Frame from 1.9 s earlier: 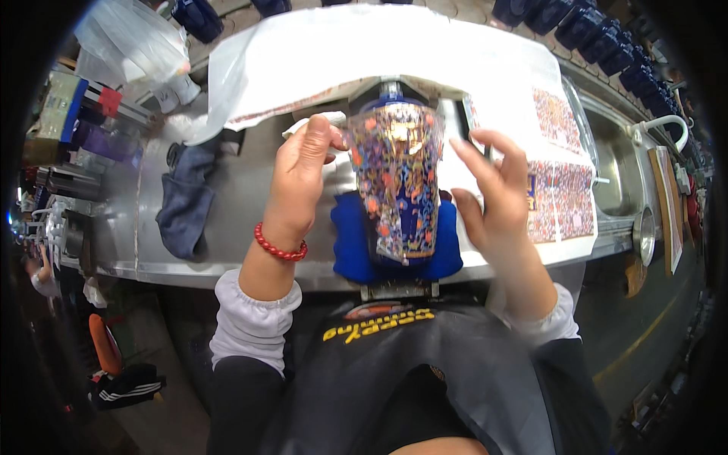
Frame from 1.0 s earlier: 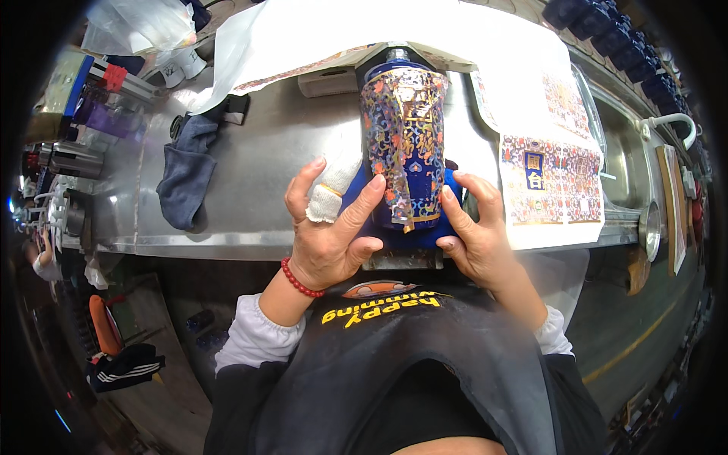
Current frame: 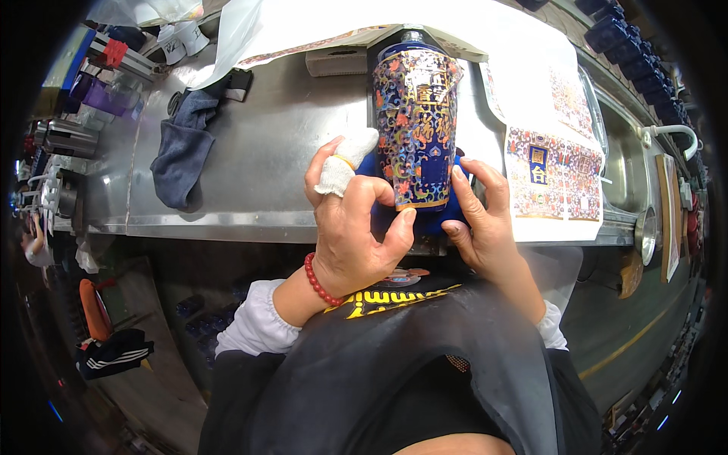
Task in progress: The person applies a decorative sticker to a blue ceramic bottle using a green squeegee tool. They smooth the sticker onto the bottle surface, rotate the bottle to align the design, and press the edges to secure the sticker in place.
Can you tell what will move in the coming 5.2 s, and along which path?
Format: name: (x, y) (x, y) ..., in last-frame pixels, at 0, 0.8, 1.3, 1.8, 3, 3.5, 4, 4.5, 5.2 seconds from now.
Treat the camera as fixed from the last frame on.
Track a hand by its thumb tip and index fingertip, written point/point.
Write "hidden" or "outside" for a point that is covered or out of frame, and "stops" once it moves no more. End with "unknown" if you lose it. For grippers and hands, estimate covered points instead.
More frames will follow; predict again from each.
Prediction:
blue ceramic bottle: (416, 127) (418, 127) (416, 127) (419, 126) (417, 124) (419, 125) (413, 120) (405, 115) (383, 106)
ornate floral sticker: (416, 129) (418, 129) (415, 129) (417, 128) (418, 128) (417, 129) (411, 120) (403, 114) (378, 104)
left hand: (402, 210)/(384, 194) (389, 223)/(383, 186) (408, 172)/(382, 99) (407, 151)/(375, 79) (419, 163)/(385, 73) (405, 217)/(359, 121) (413, 200)/(378, 118) (410, 193)/(386, 109) (379, 139)/(358, 71)
right hand: (438, 222)/(448, 170) (443, 221)/(451, 170) (446, 140)/(448, 79) (445, 145)/(458, 81) (441, 165)/(460, 89) (445, 145)/(457, 72) (440, 135)/(430, 67) (430, 139)/(409, 68) (400, 117)/(387, 54)

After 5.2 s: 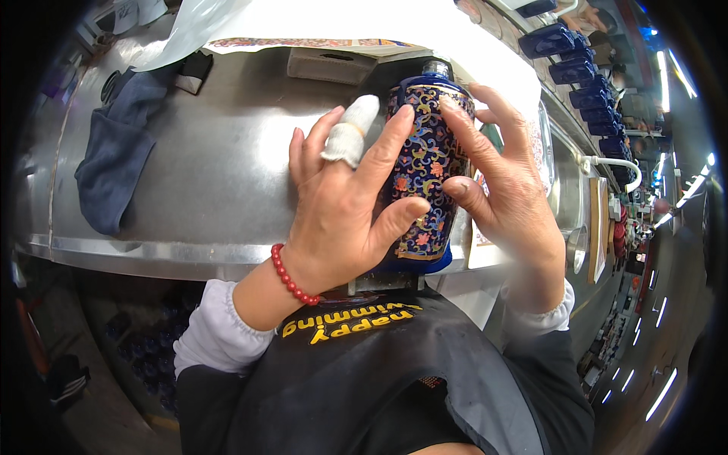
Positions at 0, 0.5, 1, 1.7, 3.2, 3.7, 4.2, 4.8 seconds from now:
blue ceramic bottle: (425, 168) (417, 163) (415, 158) (415, 162) (417, 165) stops
ornate floral sticker: (427, 171) (418, 164) (415, 161) (415, 163) (417, 165) (417, 168) (416, 165) (420, 172)
left hand: (429, 217)/(410, 122) (420, 187)/(399, 96) (423, 166)/(391, 78) (421, 182)/(402, 85) (365, 273)/(377, 236) (366, 273)/(376, 235) (384, 268)/(388, 220) (416, 196)/(387, 96)
right hand: (440, 186)/(444, 112) (434, 175)/(437, 99) (430, 168)/(438, 92) (437, 181)/(451, 100) (416, 272)/(431, 225) (415, 271)/(439, 221) (413, 272)/(437, 221) (453, 186)/(461, 122)

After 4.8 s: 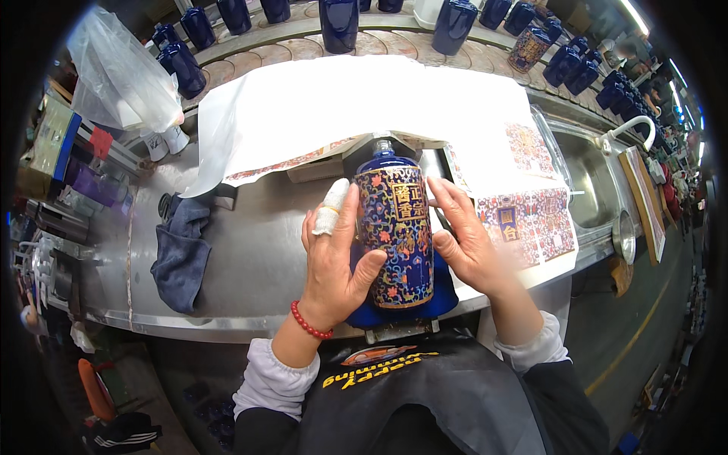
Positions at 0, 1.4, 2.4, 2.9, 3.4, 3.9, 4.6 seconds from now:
left hand: (389, 256)/(351, 187) (392, 293)/(345, 201) (403, 252)/(360, 175) (404, 252)/(361, 173) (405, 239)/(378, 170) (412, 227)/(377, 169) (403, 239)/(361, 170)
right hand: (427, 238)/(427, 178) (418, 242)/(415, 174) (406, 238)/(391, 174) (390, 228)/(386, 168) (406, 220)/(405, 154) (418, 225)/(400, 171) (414, 232)/(395, 174)

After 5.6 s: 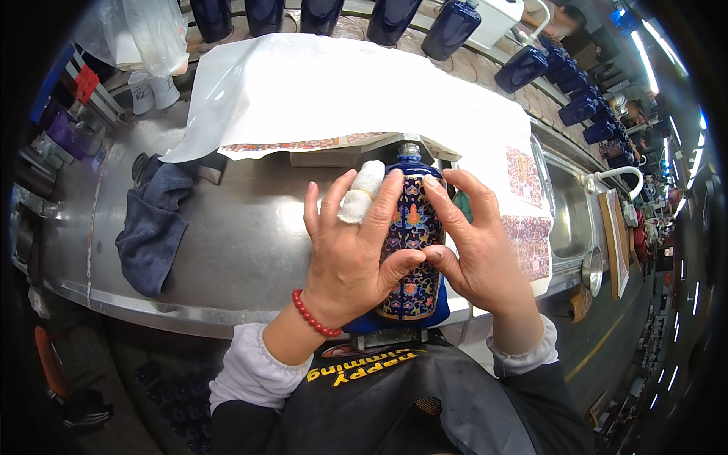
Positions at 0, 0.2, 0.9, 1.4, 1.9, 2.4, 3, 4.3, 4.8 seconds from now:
left hand: (429, 260)/(400, 179) (425, 258)/(394, 177) (427, 270)/(388, 179) (432, 285)/(389, 183) (386, 192)/(380, 179) (402, 180)/(388, 168) (403, 180)/(390, 166) (403, 187)/(386, 160) (430, 309)/(379, 202)
right hand: (416, 253)/(425, 184) (414, 252)/(422, 184) (415, 246)/(419, 180) (420, 260)/(424, 197) (428, 257)/(439, 187) (447, 255)/(461, 192) (457, 260)/(470, 197) (443, 271)/(455, 209) (420, 282)/(425, 216)

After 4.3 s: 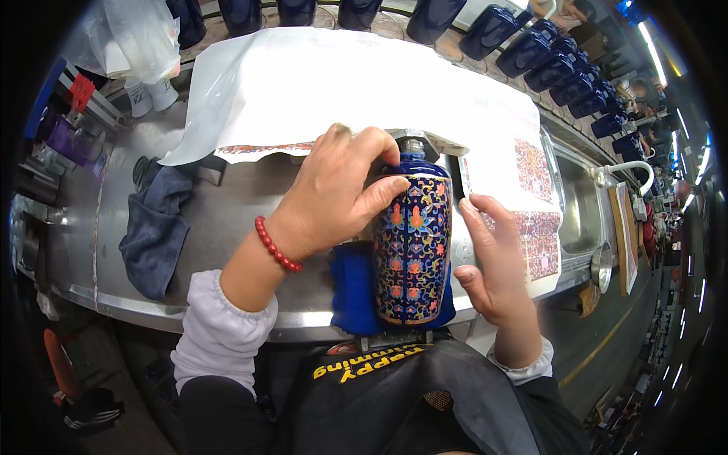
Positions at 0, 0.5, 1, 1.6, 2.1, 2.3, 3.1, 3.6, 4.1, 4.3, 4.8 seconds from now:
left hand: (402, 185)/(385, 157) (432, 312)/(378, 201) (432, 304)/(384, 193) (432, 330)/(380, 222) stops
right hand: (446, 272)/(459, 208) (423, 283)/(427, 216) (420, 264)/(422, 197) (423, 291)/(428, 228) (420, 282)/(425, 216) (420, 284)/(430, 217) (418, 318)/(432, 253) (420, 341)/(431, 287) (416, 346)/(425, 292) stops

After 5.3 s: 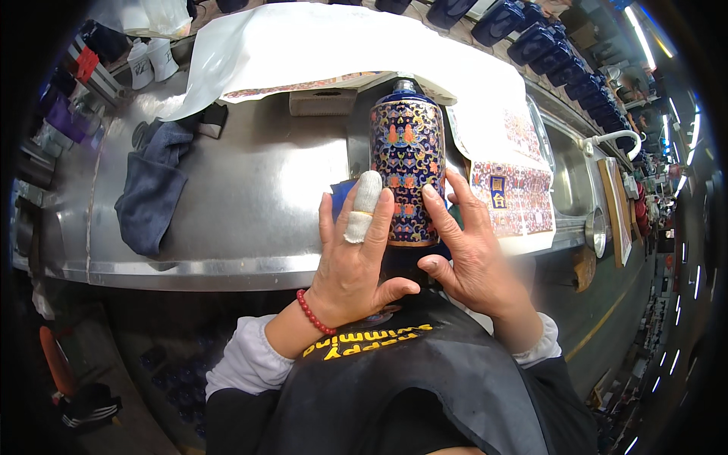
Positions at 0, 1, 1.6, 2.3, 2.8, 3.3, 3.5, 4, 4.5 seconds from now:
ornate floral sticker: (407, 173) (407, 171) (408, 162) (415, 165) (420, 165) (413, 168) stops
left hand: (422, 294)/(385, 192) (440, 269)/(417, 186) (473, 250)/(452, 153) (455, 175)/(406, 108) (459, 174)/(407, 107) (445, 184)/(376, 108) (448, 191)/(380, 107) (473, 226)/(430, 115) (442, 246)/(397, 145)
right hand: (416, 261)/(422, 191) (421, 234)/(432, 160) (421, 227)/(445, 151) stops

